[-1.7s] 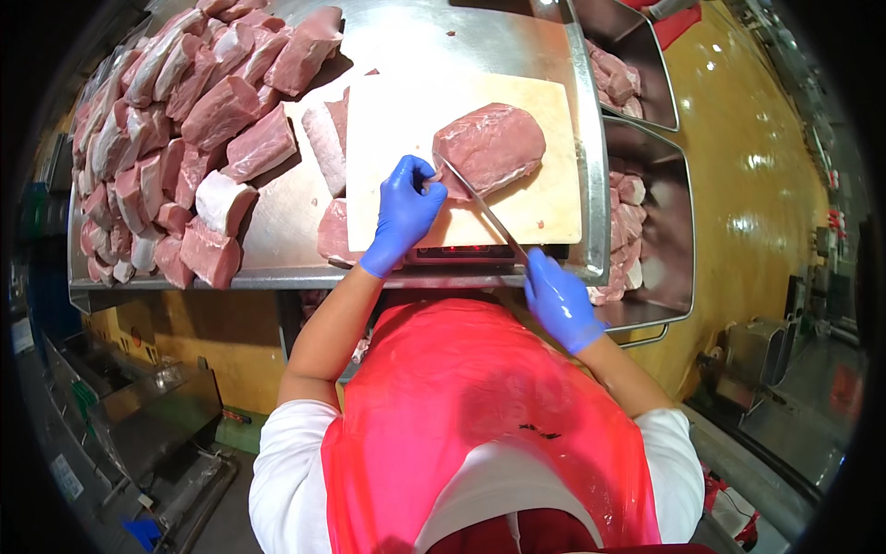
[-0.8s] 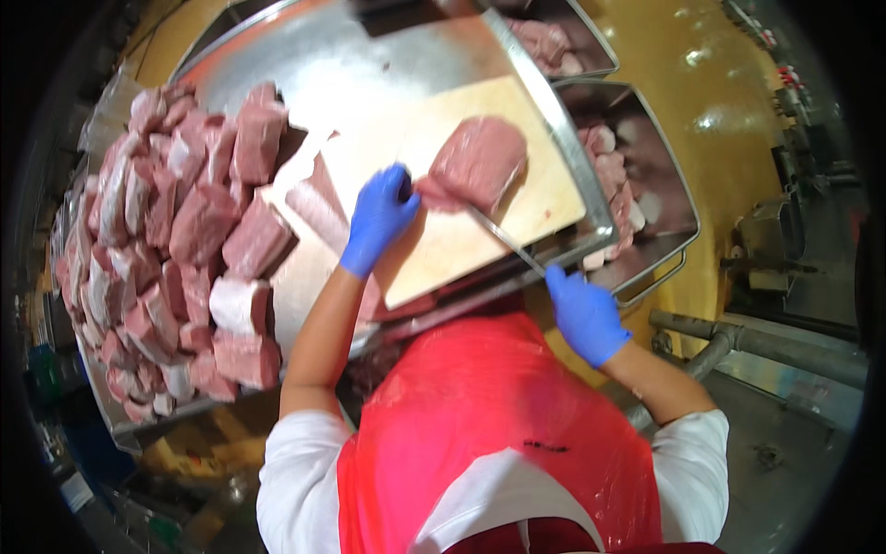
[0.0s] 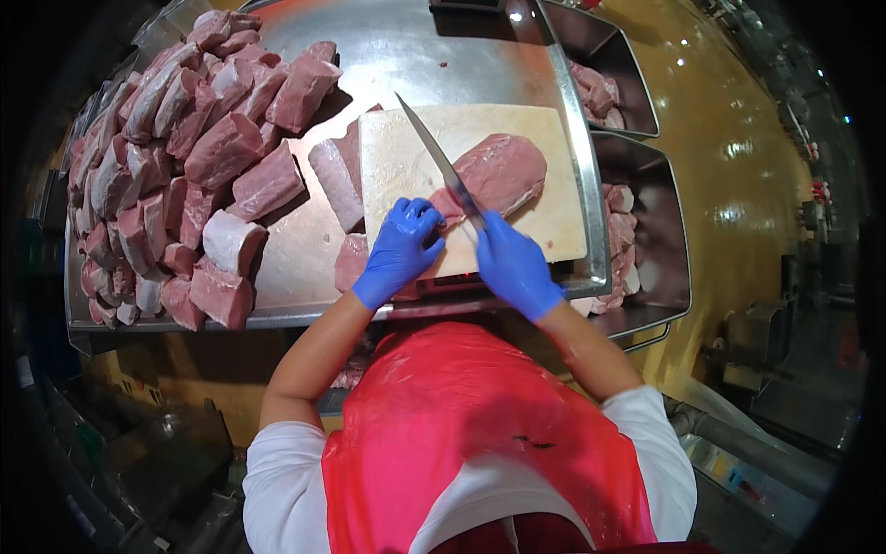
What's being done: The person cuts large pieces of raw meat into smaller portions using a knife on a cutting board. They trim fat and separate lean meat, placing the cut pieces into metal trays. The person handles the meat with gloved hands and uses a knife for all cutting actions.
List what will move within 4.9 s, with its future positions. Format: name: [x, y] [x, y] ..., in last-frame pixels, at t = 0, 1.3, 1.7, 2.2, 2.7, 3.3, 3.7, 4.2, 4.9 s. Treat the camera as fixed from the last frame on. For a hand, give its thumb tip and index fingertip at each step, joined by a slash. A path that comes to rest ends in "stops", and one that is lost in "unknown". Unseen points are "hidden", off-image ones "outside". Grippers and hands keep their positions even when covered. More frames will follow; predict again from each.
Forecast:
large black-handled knife: [450, 177] [551, 150] [660, 193] [565, 178] [589, 168] [626, 202] [586, 170] [534, 156] [480, 233]
long pork loin piece: [338, 179] [338, 179] [332, 180] [340, 146] [483, 161] [511, 157] [479, 196] [482, 169] [492, 167]
left hand: [439, 237]/[437, 224] [504, 158]/[486, 138] [338, 171]/[299, 161] [309, 144]/[342, 132] [430, 118]/[419, 97] [525, 155]/[502, 95] [463, 219]/[499, 196] [436, 201]/[444, 190] [433, 211]/[433, 202]
right hand: [484, 234]/[486, 220] [548, 166]/[542, 162] [653, 214]/[651, 211] [562, 207]/[556, 200] [585, 177]/[574, 176] [621, 220]/[615, 216] [584, 196]/[577, 192] [530, 195]/[522, 196] [517, 279]/[524, 270]

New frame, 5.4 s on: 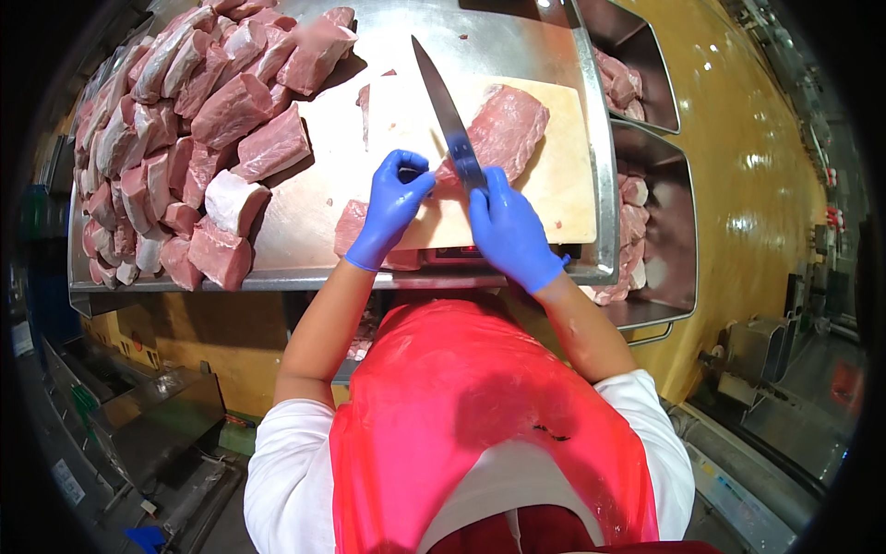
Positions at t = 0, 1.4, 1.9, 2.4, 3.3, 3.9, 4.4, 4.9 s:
large black-handled knife: [460, 145] [592, 171] [595, 195] [579, 164] [597, 164] [609, 177] [533, 102] [461, 118]
long pork loin piece: [504, 134] [504, 134] [408, 136] outside hidden hidden hidden hidden
thick pork loin piece with fat cap: [316, 55] [316, 55] [316, 55] [318, 51] [470, 154] [470, 154] [478, 136] [478, 127]
left hand: [433, 177]/[424, 172] [346, 270]/[329, 258] [383, 109]/[388, 88] [325, 22]/outside [397, 186]/[394, 133] [457, 119]/[457, 86] [450, 96]/[442, 86] [369, 217]/[369, 209]
right hand: [482, 196]/[489, 180] [593, 216]/[592, 213] [589, 227]/[592, 226] [570, 206]/[575, 203] [589, 194]/[589, 192] [604, 204]/[601, 200] [525, 116]/[523, 118] [491, 173]/[496, 167]

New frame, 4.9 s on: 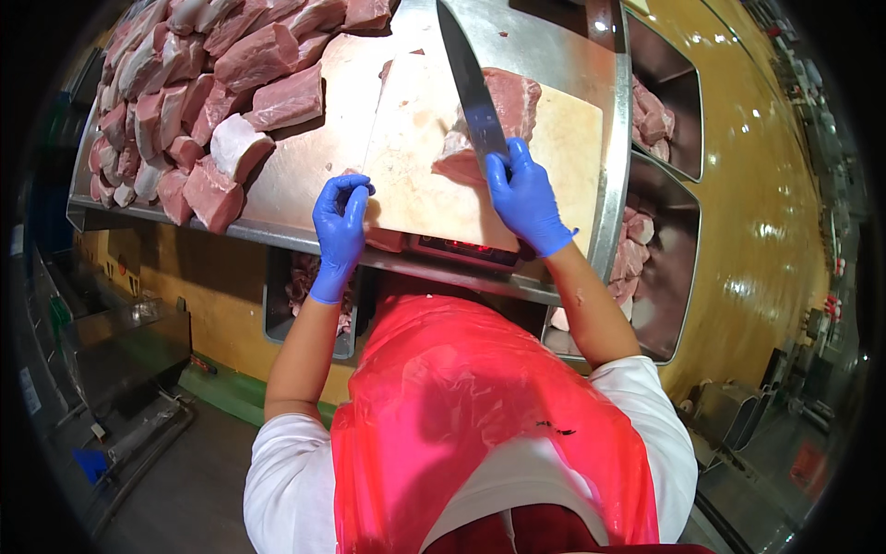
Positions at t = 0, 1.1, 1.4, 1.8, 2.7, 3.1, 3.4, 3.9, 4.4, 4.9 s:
large black-handled knife: [479, 111] [456, 151] [543, 209] [574, 160] [518, 193] [532, 118] [493, 126] [611, 159] [579, 183] [518, 149]
thick pork loin piece with fat cap: [496, 122] [496, 122] [496, 122] [496, 122] [451, 154] stops
thin strip of meat trimming: hidden [452, 179] [396, 197] [310, 294] hidden hidden hidden hidden hidden hidden
small meat trimming: hidden hidden hidden hidden hidden [575, 140] [575, 140] [575, 140] [283, 223] hidden
left hand: [363, 189]/[365, 181] [436, 191]/[425, 189] [370, 203]/[361, 204] [314, 288]/[311, 283] [498, 191]/[503, 154] [486, 191]/[498, 167] [478, 196]/[492, 178] [523, 138]/[530, 105] [288, 229]/[282, 220] [444, 128]/[435, 100]
right hand: [495, 174]/[503, 169] [502, 209]/[503, 190] [587, 239]/[583, 229] [587, 215]/[591, 211] [523, 242]/[531, 236] [536, 163]/[543, 161] [515, 168]/[519, 163] [614, 176]/[608, 189] [580, 211]/[574, 214] [516, 158]/[509, 157]

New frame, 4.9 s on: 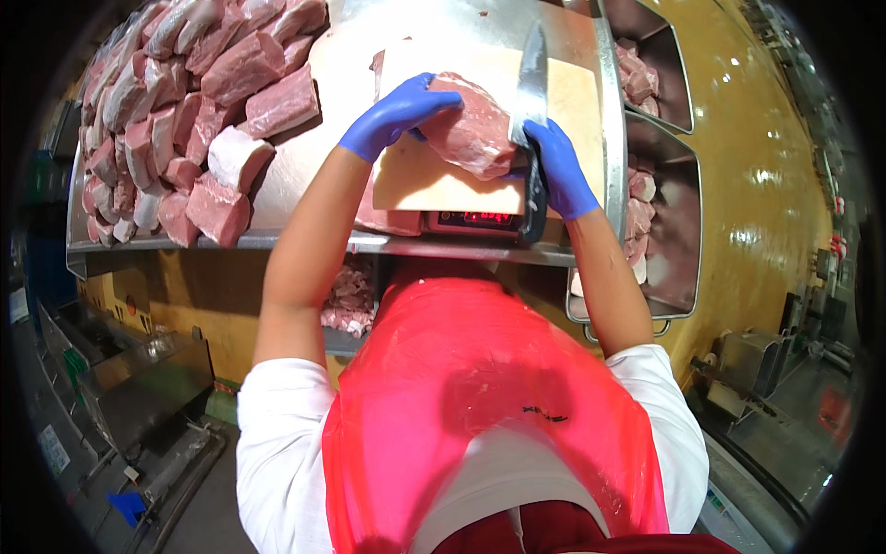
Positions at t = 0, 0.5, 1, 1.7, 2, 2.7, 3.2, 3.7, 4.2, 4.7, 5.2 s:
large black-handled knife: [529, 118] [576, 109] [486, 148] [562, 155] [525, 189] [555, 135] [566, 86] [478, 139] [569, 174] [516, 194] [573, 152]
thick pork loin piece with fat cap: [467, 126] [520, 126] [512, 128] [512, 128] [512, 128] [512, 128] [510, 133] [508, 121] stops
small meat trimming: hidden hidden hidden [484, 170] [483, 176] [339, 301] hidden hidden hidden hidden hidden
left hand: [458, 103]/[442, 80] [480, 123]/[473, 100] [421, 204]/[420, 196] [485, 183]/[484, 177] [483, 190]/[479, 186] [336, 289]/[332, 288] [499, 123]/[481, 99] [417, 192]/[415, 182] [473, 173]/[469, 157] [456, 181]/[450, 179] [369, 276]/[371, 257]
right hand: [529, 126]/[521, 127] [570, 119]/[562, 118] [536, 190]/[537, 180] [592, 204]/[594, 195] [574, 235]/[571, 220] [561, 179]/[564, 178] [561, 97]/[555, 94] [510, 201]/[518, 196] [590, 234]/[593, 229] [562, 244]/[560, 229] [586, 201]/[589, 202]

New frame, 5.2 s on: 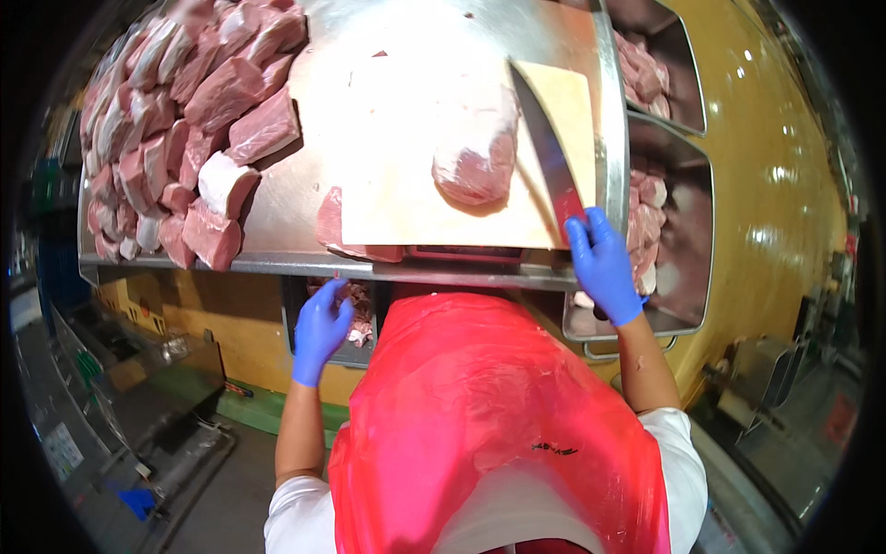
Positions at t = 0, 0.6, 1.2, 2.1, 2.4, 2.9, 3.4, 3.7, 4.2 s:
large black-handled knife: [554, 166] [546, 197] [481, 203] [420, 177] [439, 120] [501, 123] [486, 118] [397, 116] [720, 249]
thick pork loin piece with fat cap: [476, 147] [408, 182] [416, 186] [413, 184] [413, 184] [450, 159] [440, 159] [353, 168] hidden
small meat trimming: hidden hidden hidden [345, 153] [285, 301] hidden hidden hidden hidden
left hand: [348, 307]/[349, 287] [398, 168]/[376, 129] [451, 207]/[454, 179] [272, 166]/[316, 147] [294, 300]/[283, 293] [416, 149]/[400, 118] [288, 192]/[296, 165] [317, 155]/[337, 125] [343, 206]/[341, 177]
right hand: [569, 223]/[574, 222] [556, 251]/[561, 244] [499, 267]/[506, 249] [456, 215]/[456, 215] [455, 152]/[456, 158] [494, 130]/[476, 116] [492, 134]/[482, 136] [414, 154]/[410, 146] [721, 253]/[714, 247]

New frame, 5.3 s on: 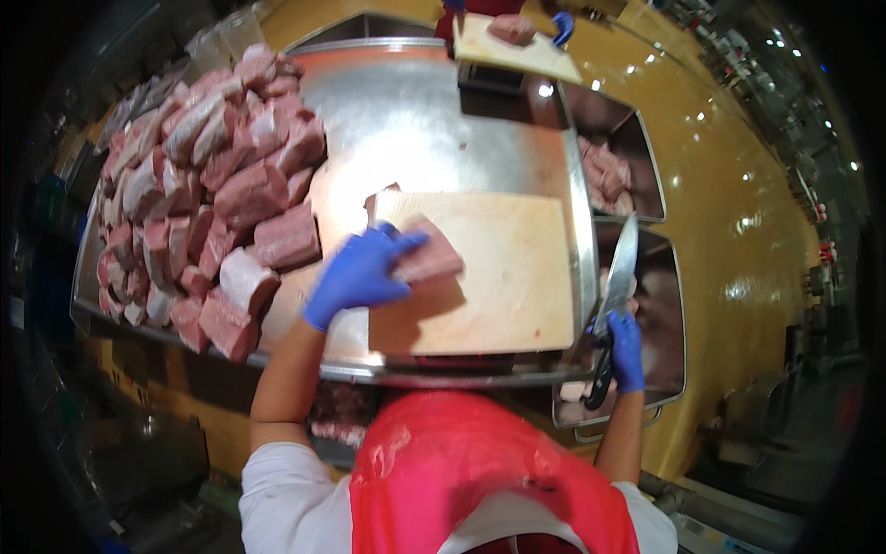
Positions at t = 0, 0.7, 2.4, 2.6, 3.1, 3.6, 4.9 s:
large black-handled knife: [616, 298] [588, 291] [628, 352] [649, 331] [644, 327] [593, 345] [528, 241]
flat lean pork piece: [422, 253] [485, 287] [485, 287] [485, 287] [485, 287] [485, 287] [480, 276]
pork piece with pale membrane: [377, 202] [367, 234] [323, 306] stops
black-handled honing steel: hidden hidden [642, 332] [658, 386] [672, 381] [668, 422] [578, 267]
left hand: [401, 287]/[417, 240] [384, 191]/[378, 207] [683, 305]/[676, 297] [622, 454]/[638, 441] [632, 460]/[648, 444] [661, 441]/[673, 422] [448, 317]/[467, 276]
right hand: [610, 315]/[601, 315] [573, 323]/[570, 319] [610, 384]/[602, 394] [640, 371]/[634, 374] [673, 369]/[658, 378] [636, 397]/[643, 402] [526, 269]/[518, 274]

